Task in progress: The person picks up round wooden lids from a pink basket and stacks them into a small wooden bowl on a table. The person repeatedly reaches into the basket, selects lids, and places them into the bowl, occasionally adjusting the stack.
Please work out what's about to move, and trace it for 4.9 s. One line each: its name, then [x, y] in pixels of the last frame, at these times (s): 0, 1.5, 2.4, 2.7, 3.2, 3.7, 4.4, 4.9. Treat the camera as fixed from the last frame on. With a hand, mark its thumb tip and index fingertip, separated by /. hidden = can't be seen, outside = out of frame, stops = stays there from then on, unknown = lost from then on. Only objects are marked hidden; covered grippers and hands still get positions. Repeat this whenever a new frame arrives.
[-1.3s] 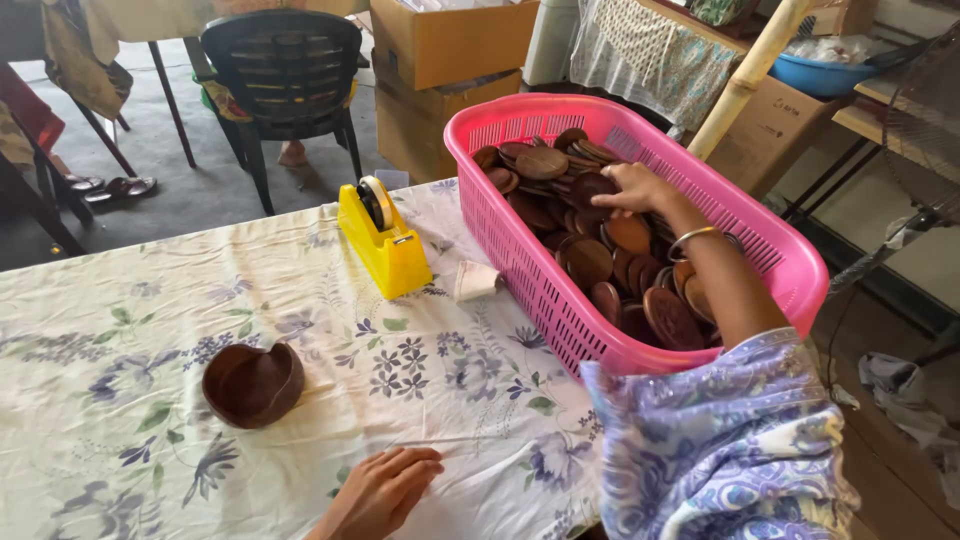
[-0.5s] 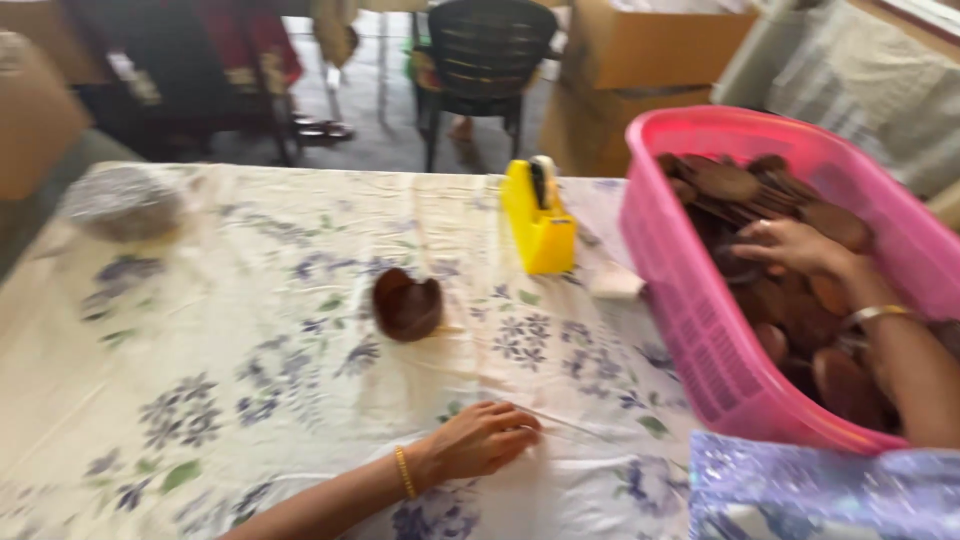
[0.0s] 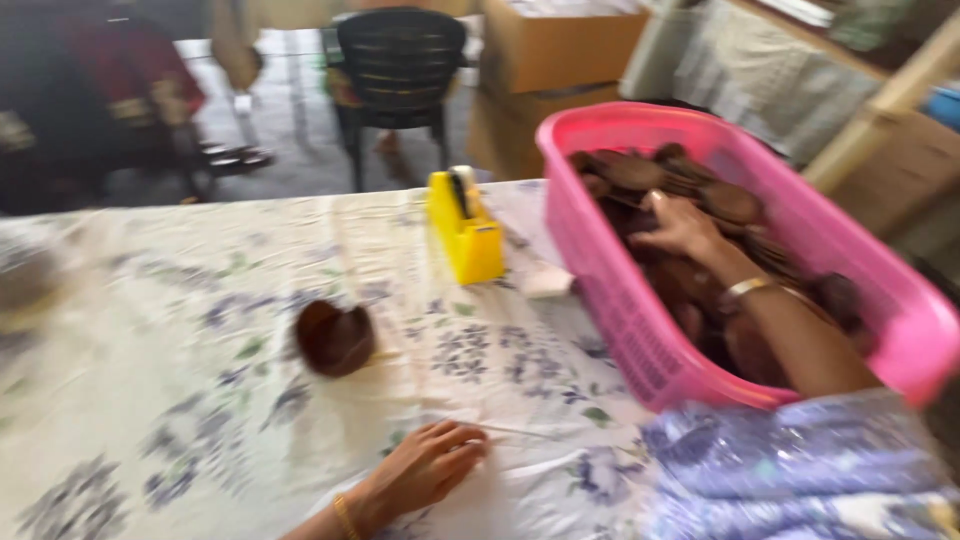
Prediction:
right hand: [636, 241]/[650, 207] [734, 208]/[734, 221] [707, 201]/[688, 190] [662, 223]/[645, 221] [661, 224]/[647, 223] [652, 235]/[653, 241] [713, 199]/[714, 178] [784, 179]/[798, 167]

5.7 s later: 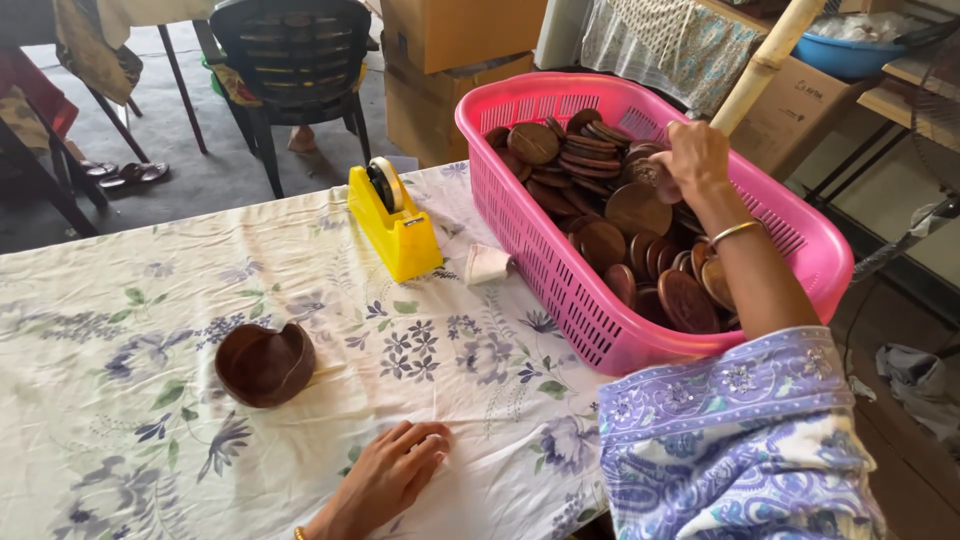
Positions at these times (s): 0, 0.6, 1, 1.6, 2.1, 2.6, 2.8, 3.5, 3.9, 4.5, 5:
carved wooden lid: hidden hidden hidden [630, 205] [662, 184] [696, 158] [662, 197] [638, 184] [542, 167] [361, 362] [355, 361]
small rimmed wooden lid: hidden [682, 204] [678, 210] [685, 207] [724, 195] [719, 190] [705, 215] hidden hidden [443, 346] [484, 317]
left hand: [441, 461]/[443, 451] [441, 464]/[442, 456] [439, 464]/[440, 456] [441, 463]/[444, 454] [444, 463]/[448, 452] [444, 462]/[447, 453] [443, 463]/[445, 452] [446, 459]/[448, 450] [445, 455]/[449, 443] [428, 484]/[440, 470] [430, 473]/[432, 460]
right hand: [651, 164]/[684, 152] [648, 191]/[666, 146] [642, 193]/[645, 168] [641, 201]/[639, 181] [681, 181]/[675, 160] [695, 161]/[714, 138] [666, 200]/[654, 169] [660, 160]/[643, 156] [580, 189]/[573, 161] [415, 342]/[409, 321] [366, 410]/[340, 333]

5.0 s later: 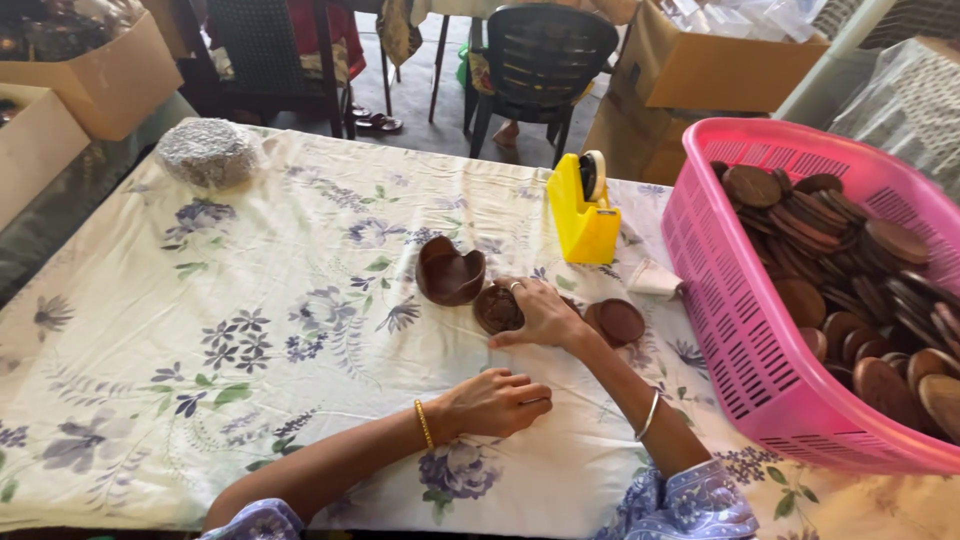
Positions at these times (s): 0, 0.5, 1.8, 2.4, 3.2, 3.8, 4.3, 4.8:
carved wooden lid: [499, 307] [458, 257] [454, 277] stops
small dark wooden lid: hidden hidden [575, 301] [614, 368] stops
left hand: [532, 418]/[539, 408] [536, 413]/[540, 406] [529, 400]/[534, 393] [529, 376]/[528, 331] [543, 412]/[562, 364] [533, 417]/[537, 379] [534, 423]/[537, 382] [539, 431]/[547, 380]
right hand: [498, 346]/[500, 278] [451, 286]/[461, 221] [554, 298]/[556, 282] [544, 291]/[544, 250] [921, 288]/[955, 251] [759, 330]/[774, 270] [825, 285]/[823, 254] [813, 293]/[820, 261]

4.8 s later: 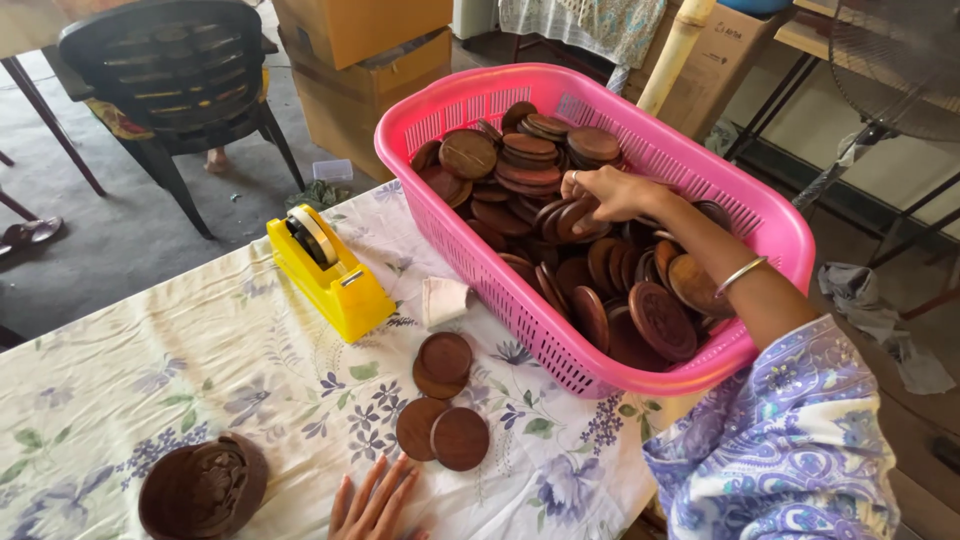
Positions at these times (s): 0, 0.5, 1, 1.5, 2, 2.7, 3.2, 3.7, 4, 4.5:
dark engraved wooden lid: hidden hidden hidden hidden hidden hidden [479, 135] [448, 166] [463, 144] [464, 132]
tan carved wooden lid: hidden hidden hidden hidden hidden hidden hidden [486, 191] [517, 161] [534, 192]
left hand: [430, 527]/[408, 469] [429, 524]/[407, 468] [430, 523]/[409, 466] [429, 518]/[412, 463] [426, 518]/[409, 464] [432, 511]/[417, 459] [429, 510]/[413, 456] [426, 511]/[411, 456] [426, 507]/[415, 457] [421, 503]/[410, 466]
right hand: [578, 232]/[568, 198] [589, 225]/[581, 185] [601, 252]/[612, 214] [541, 145]/[557, 118] [482, 158]/[473, 146] [485, 184]/[471, 143] [484, 99]/[477, 92] [451, 176]/[474, 165] [480, 139]/[491, 116] [478, 111]/[490, 80]

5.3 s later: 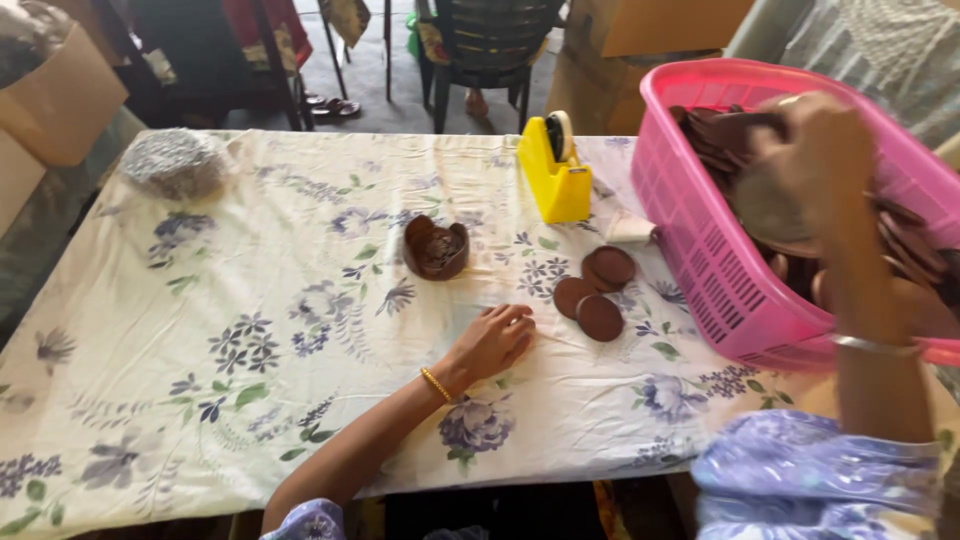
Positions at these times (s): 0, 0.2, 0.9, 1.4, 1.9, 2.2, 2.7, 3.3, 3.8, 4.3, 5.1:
small wooden bowl: [435, 247] [435, 247] [435, 247] [435, 247] [440, 239] [436, 251] [468, 254] [462, 269] [458, 267] [456, 267] [462, 274]
dark engraved wooden lid: [738, 127] [513, 195] [442, 226] [443, 229] [439, 229] [436, 233] [468, 232] [469, 227] [522, 254] [506, 240] [457, 259]
tan carved wooden lid: [780, 207] [579, 246] [496, 250] [508, 250] [508, 250] [508, 250] [508, 250] [508, 250] [508, 250] [515, 245] hidden
left hand: [529, 339]/[528, 329] [527, 343]/[522, 338] [531, 340]/[527, 332] [529, 338]/[526, 330] [462, 257]/[417, 211] [453, 278]/[408, 216] [467, 288]/[428, 227] [481, 298]/[434, 234] [474, 298]/[425, 233] [477, 301]/[418, 228] [484, 309]/[424, 223]
right hand: [759, 129]/[768, 118] [561, 221]/[553, 212] [464, 225]/[470, 217] [459, 229]/[458, 211] [466, 221]/[480, 194] [432, 261]/[443, 203] [469, 205]/[474, 200] [471, 211]/[472, 209] [519, 246]/[519, 233] [512, 286]/[514, 231] [464, 294]/[449, 228]

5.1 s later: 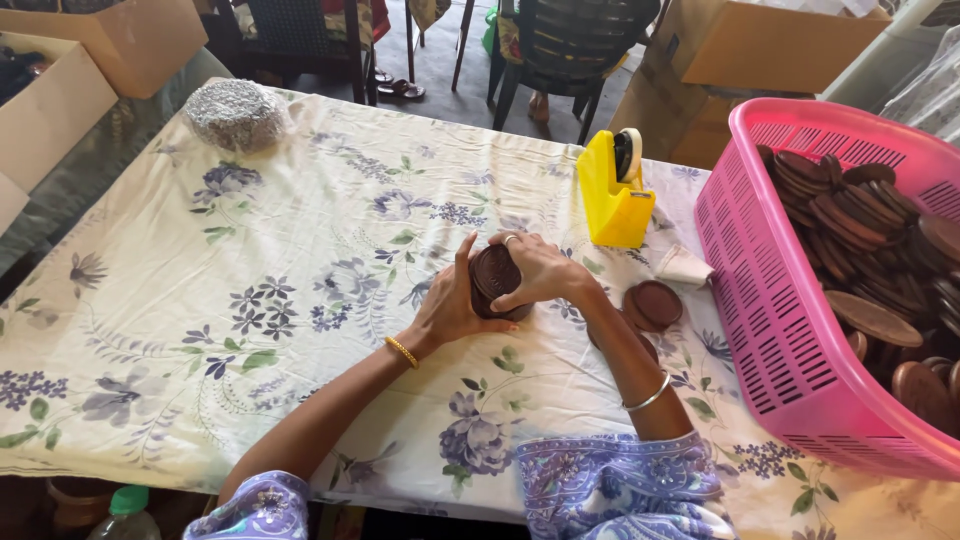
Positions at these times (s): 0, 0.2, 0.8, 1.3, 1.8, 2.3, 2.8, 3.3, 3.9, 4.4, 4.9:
dark engraved wooden lid: [498, 273] [498, 273] [514, 267] [504, 264] [496, 270] [499, 267] [533, 236] [499, 273] [596, 268] [633, 263] [633, 263]
left hand: [514, 329]/[470, 228] [514, 330]/[472, 230] [514, 331]/[477, 234] [514, 328]/[475, 234] [514, 327]/[476, 234] [514, 327]/[473, 233] [516, 330]/[480, 238] [515, 329]/[477, 235] [515, 327]/[479, 235] [513, 325]/[487, 242] [514, 333]/[486, 249]
right hand: [497, 308]/[494, 238] [497, 308]/[494, 238] [506, 299]/[505, 233] [497, 296]/[507, 235] [491, 309]/[494, 237] [496, 306]/[492, 238] [515, 278]/[535, 206] [496, 317]/[499, 243] [593, 289]/[608, 247] [678, 202]/[727, 129] [872, 219]/[916, 195]

